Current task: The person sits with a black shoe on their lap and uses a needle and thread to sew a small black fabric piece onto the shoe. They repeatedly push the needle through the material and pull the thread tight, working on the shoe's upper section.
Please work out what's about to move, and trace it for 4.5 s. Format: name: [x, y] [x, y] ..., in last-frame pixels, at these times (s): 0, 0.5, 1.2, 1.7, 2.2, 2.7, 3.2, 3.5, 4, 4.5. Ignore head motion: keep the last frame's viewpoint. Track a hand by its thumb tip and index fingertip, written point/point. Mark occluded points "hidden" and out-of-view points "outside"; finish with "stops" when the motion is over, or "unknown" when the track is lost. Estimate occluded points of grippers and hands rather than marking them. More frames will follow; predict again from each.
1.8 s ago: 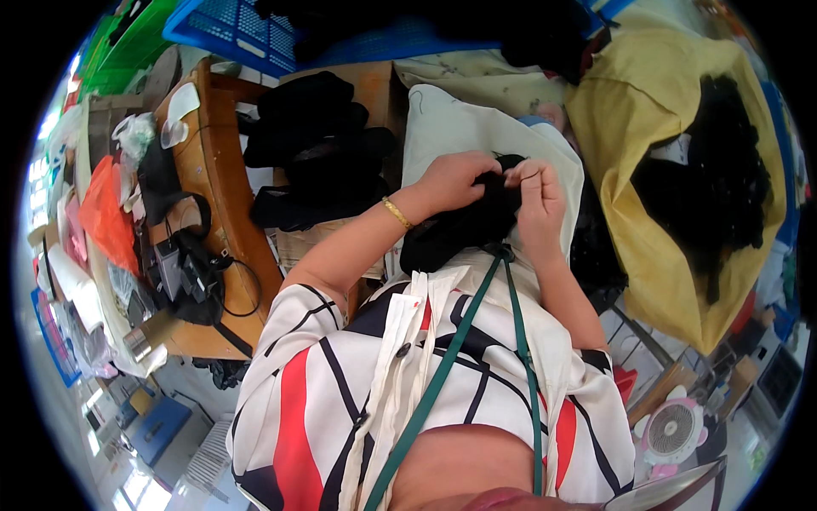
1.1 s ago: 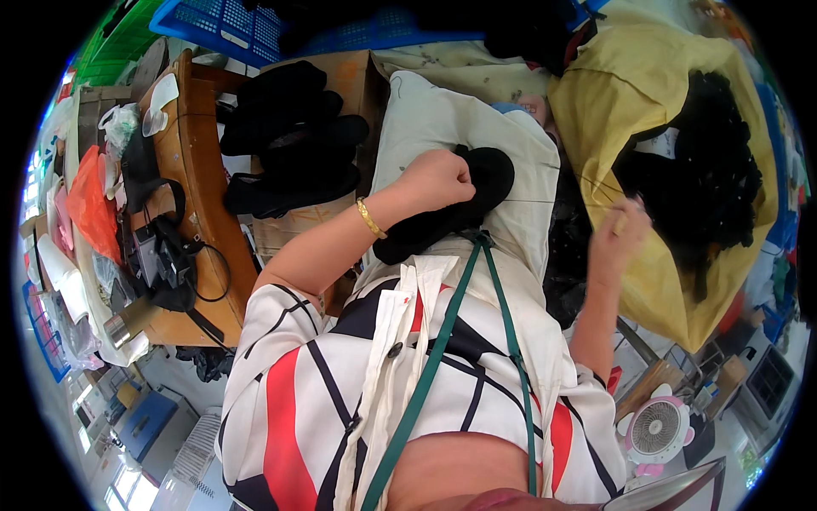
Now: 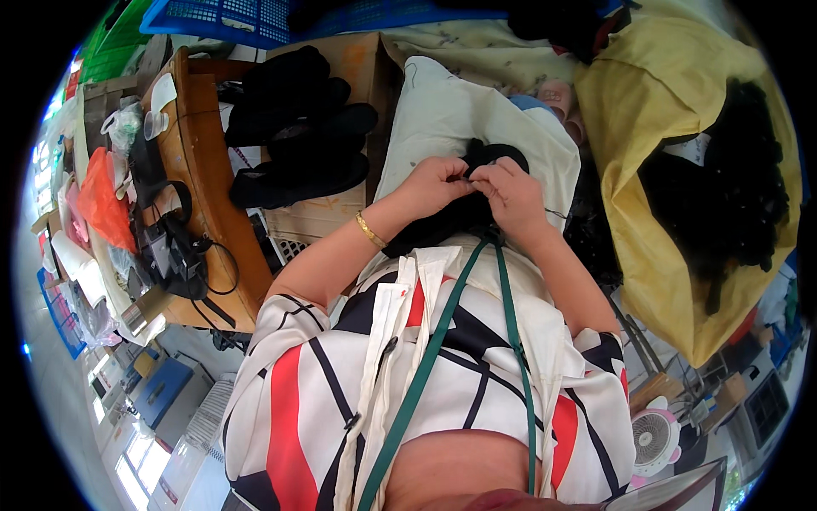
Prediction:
black cloth shoe: [452, 212] [463, 203] [471, 200] [468, 206] [476, 197] [469, 209] [468, 191] [476, 202] [470, 203] [471, 212]
sewing needle with black thread: [467, 180] [686, 252] [695, 273] [647, 220] [497, 222] [493, 189] [560, 192] [718, 271] [749, 266] hidden
left hand: [470, 186]/[467, 187] [458, 172]/[456, 179] [485, 181]/[468, 171] [487, 173]/[479, 161] [496, 203]/[486, 200] [478, 195]/[476, 196] [482, 208]/[481, 204] [491, 192]/[489, 188] [484, 190]/[480, 192] [496, 183]/[491, 182]
right hand: [480, 182]/[481, 178] [678, 252]/[679, 251] [689, 270]/[693, 271] [637, 231]/[642, 218] [498, 231]/[502, 224] [503, 191]/[503, 187] [585, 180]/[581, 185] [721, 274]/[717, 276] [755, 278]/[750, 282] unknown

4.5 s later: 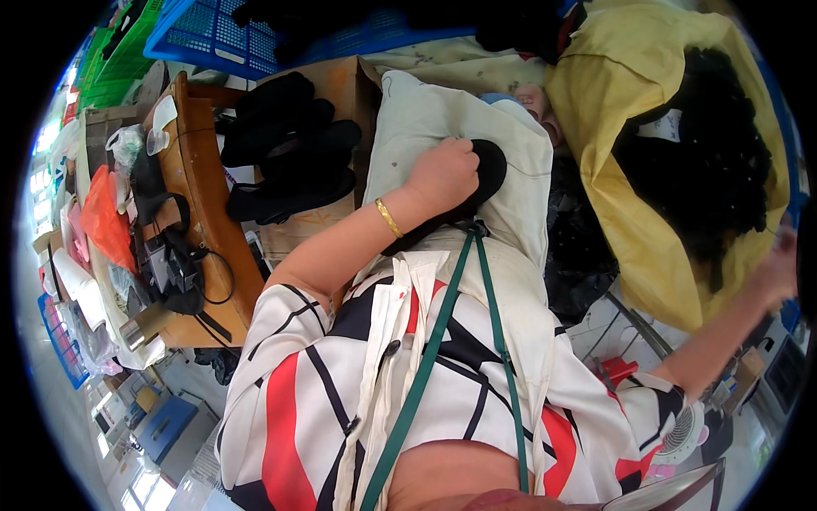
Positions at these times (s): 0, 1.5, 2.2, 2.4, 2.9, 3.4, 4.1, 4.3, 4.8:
black cloth shoe: [452, 204] [442, 202] [439, 202] [446, 204] [446, 184] [439, 168] hidden hidden hidden
sewing needle with black thread: hidden hidden hidden [495, 178] [531, 165] [553, 166] [580, 168] [507, 170] [495, 177]
small metal thread snips: [472, 226] [483, 175] [468, 198] [467, 224] stops
left hand: [472, 174]/[468, 174] [464, 164]/[463, 166] [463, 162]/[462, 164] [466, 175]/[465, 173] [460, 211]/[456, 201] [440, 185]/[425, 196] [417, 143]/[405, 131] [403, 138]/[391, 137] [427, 154]/[434, 147]

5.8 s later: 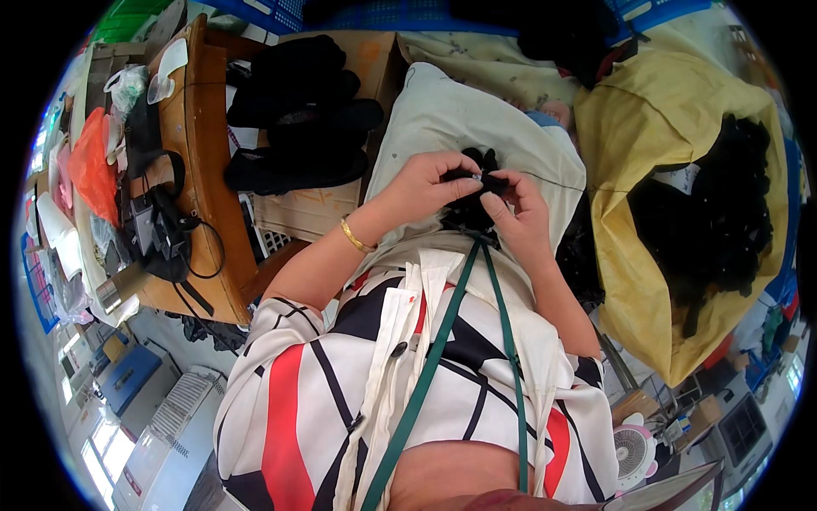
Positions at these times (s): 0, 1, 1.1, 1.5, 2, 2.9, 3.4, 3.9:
small black fabric bow: [475, 183] [480, 199] [483, 197] [464, 208] [469, 232] [471, 245] [473, 228] [464, 220]
sewing needle with black thread: [495, 180] [502, 194] [508, 192] [504, 206] [482, 231] [480, 238] [482, 220] [484, 223]
left hand: [474, 189]/[476, 179] [474, 200]/[481, 195] [475, 199]/[483, 195] [463, 218]/[474, 206] [461, 236]/[476, 225] [461, 245]/[472, 237] [465, 238]/[469, 226] [459, 223]/[469, 213]
right hand: [492, 190]/[493, 176] [500, 200]/[493, 194] [505, 198]/[494, 189] [512, 206]/[506, 201] [502, 239]/[491, 231] [485, 244]/[481, 247] [483, 222]/[481, 203] [499, 219]/[496, 223]

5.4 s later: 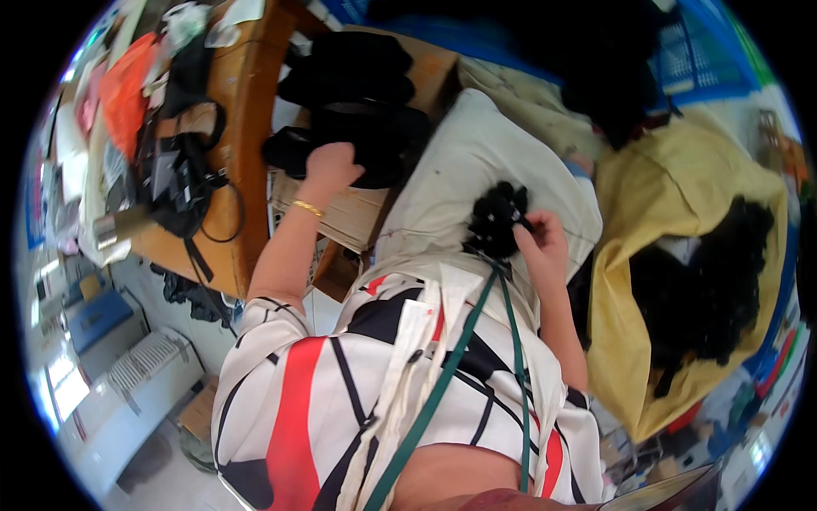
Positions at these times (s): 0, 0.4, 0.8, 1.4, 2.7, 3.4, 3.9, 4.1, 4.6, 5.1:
black cloth shoe: [334, 156] [443, 186] [473, 189] [464, 188] [462, 192] [453, 200] [492, 168] [519, 169] [516, 195] [513, 188]
small black fabric bow: [517, 227] [517, 218] [460, 216] [470, 216] [465, 222] [468, 218] [488, 178] [507, 191] [502, 214] [487, 224]
sewing needle with black thread: hidden [524, 219] [475, 216] [485, 204] [483, 211] [486, 207] [649, 226] [723, 310] [689, 341] [639, 275]
left hand: [358, 170]/[346, 161] [443, 194]/[426, 198] [475, 216]/[478, 210] [476, 199]/[462, 205] [473, 200]/[463, 207] [485, 219]/[479, 223] [499, 194]/[490, 174] [510, 206]/[508, 187] [508, 229]/[497, 210] [496, 217]/[496, 217]
right hand: [516, 230]/[525, 219] [521, 224]/[524, 217] [475, 228]/[475, 229] [493, 220]/[491, 215] [487, 219]/[487, 213] [492, 206]/[493, 205] [670, 220]/[663, 221] [730, 322]/[728, 328] [702, 343]/[698, 341] [647, 273]/[648, 267]

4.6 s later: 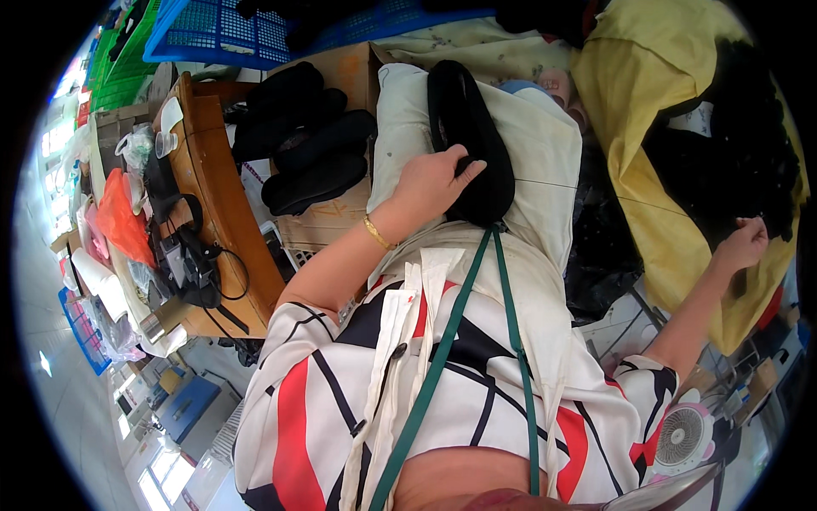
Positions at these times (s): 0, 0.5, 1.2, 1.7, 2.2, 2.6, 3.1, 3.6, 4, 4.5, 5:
small black fabric bow: [465, 166] [455, 183] [463, 183] [466, 184] [485, 182] [487, 181] [486, 182] [476, 181] [454, 184] [451, 205] [453, 204]
sewing needle with black thread: [743, 221] [653, 164] [474, 178] [476, 180] [486, 188] [489, 190] [482, 190] [472, 169] [455, 179] [705, 161] [776, 224]
left hand: [477, 178]/[458, 164] [459, 172]/[462, 172] [457, 172]/[464, 174] [461, 173]/[466, 174] [477, 185]/[476, 182] [476, 183]/[477, 181] [476, 183]/[477, 183] [466, 182]/[466, 181] [459, 190]/[460, 187] [452, 209]/[450, 201] [452, 205]/[450, 198]
right hand: [758, 219]/[753, 217] [661, 158]/[660, 151] [489, 191]/[484, 183] [488, 188]/[482, 185] [489, 187]/[493, 194] [494, 190]/[493, 191] [485, 187]/[481, 175] [483, 173]/[469, 159] [462, 179]/[467, 177] [721, 152]/[726, 169] [780, 220]/[784, 217]

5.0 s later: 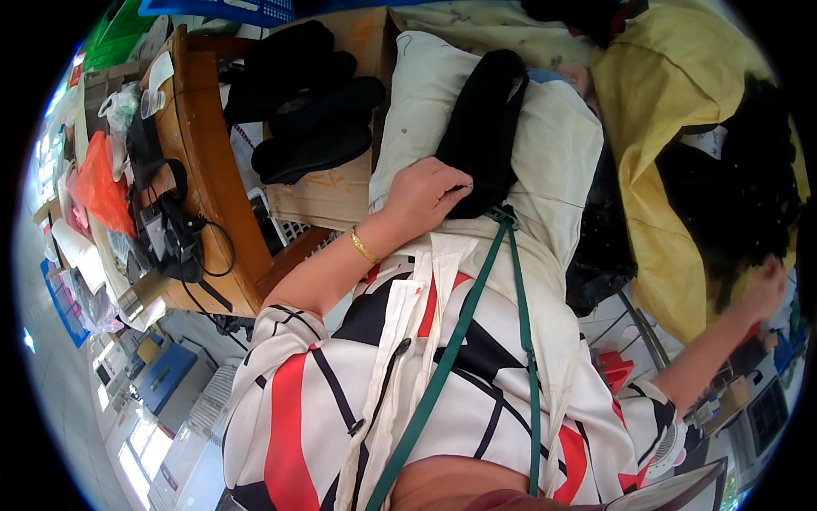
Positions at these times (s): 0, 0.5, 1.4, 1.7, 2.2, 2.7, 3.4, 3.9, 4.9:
sewing needle with black thread: [772, 262] [477, 182] [468, 175] [456, 171] [592, 115] [758, 113] [477, 185] [473, 183] [462, 173]
right hand: [777, 260]/[780, 258] [493, 193]/[487, 183] [478, 177]/[479, 167] [472, 172]/[470, 169] [608, 77]/[604, 86] unknown

